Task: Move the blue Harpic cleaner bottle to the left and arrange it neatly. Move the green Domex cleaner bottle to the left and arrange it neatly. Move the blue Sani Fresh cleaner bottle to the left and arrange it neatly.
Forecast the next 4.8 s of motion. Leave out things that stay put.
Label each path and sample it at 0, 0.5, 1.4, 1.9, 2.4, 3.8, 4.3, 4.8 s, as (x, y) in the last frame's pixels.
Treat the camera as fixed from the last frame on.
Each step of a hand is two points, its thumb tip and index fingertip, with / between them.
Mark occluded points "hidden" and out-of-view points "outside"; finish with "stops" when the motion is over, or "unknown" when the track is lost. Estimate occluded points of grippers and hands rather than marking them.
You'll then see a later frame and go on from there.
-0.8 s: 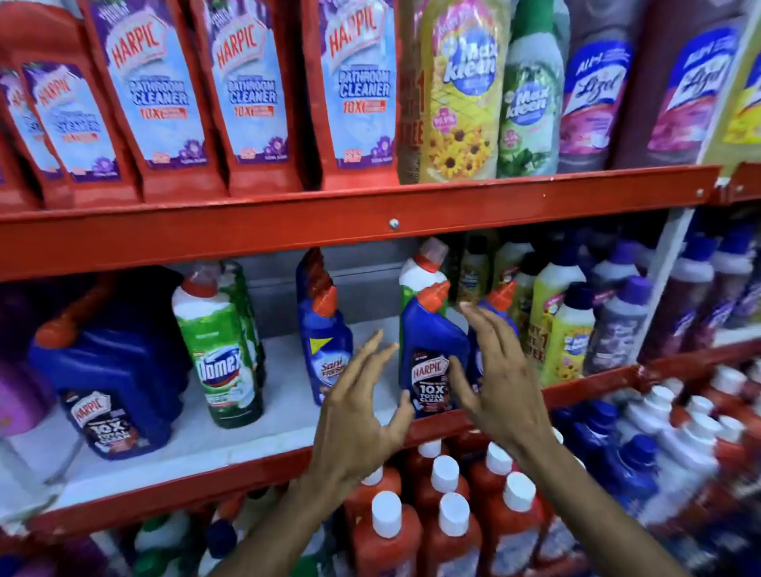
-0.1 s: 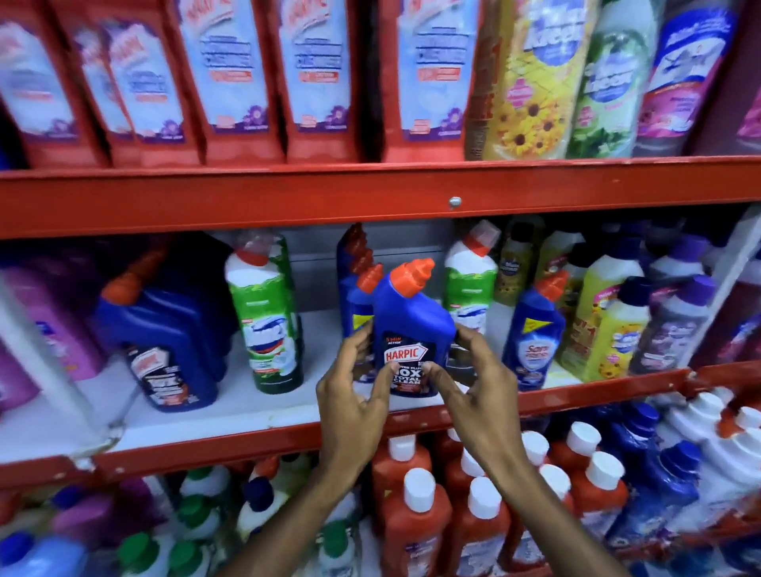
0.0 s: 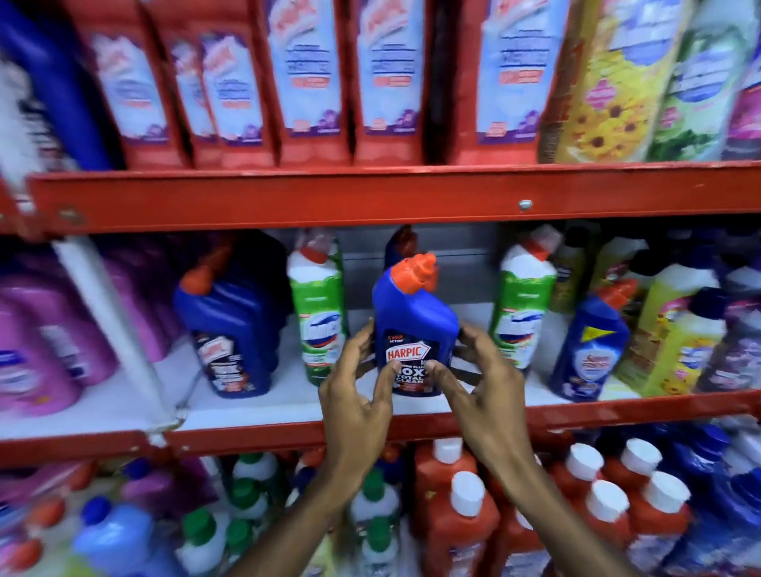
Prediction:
blue Harpic cleaner bottle: (413, 331) (202, 347) (206, 363) stops
green Domex cleaner bottle: (523, 303) (523, 303) (523, 303) (519, 310) (490, 320) (319, 336) stops
blue Sani Fresh cleaner bottle: (592, 345) (592, 345) (592, 345) (592, 345) (592, 345) (592, 345) (584, 342) (441, 343)
left hand: (391, 361)/(374, 320) (181, 377)/(153, 338) (384, 390)/(376, 331) (501, 348)/(477, 304) (469, 359)/(457, 311) (507, 391)/(502, 326) (575, 374)/(562, 344) (426, 369)/(420, 345)
right hand: (430, 362)/(445, 326) (222, 374)/(237, 338) (441, 384)/(461, 330) (523, 355)/(543, 324) (494, 368)/(501, 341) (548, 390)/(565, 331) (604, 375)/(605, 350) (461, 371)/(461, 346)

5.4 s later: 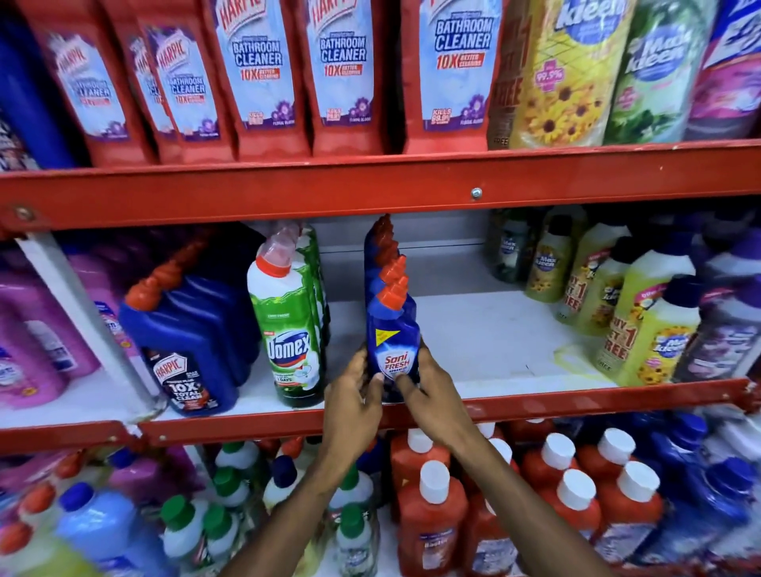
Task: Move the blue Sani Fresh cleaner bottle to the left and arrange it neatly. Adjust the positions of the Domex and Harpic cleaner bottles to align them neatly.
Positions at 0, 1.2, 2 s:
left hand: (376, 376)/(374, 344) (278, 357)/(260, 326) (281, 361)/(270, 327)
right hand: (404, 377)/(401, 343) (304, 347)/(321, 324) (316, 347)/(309, 339)

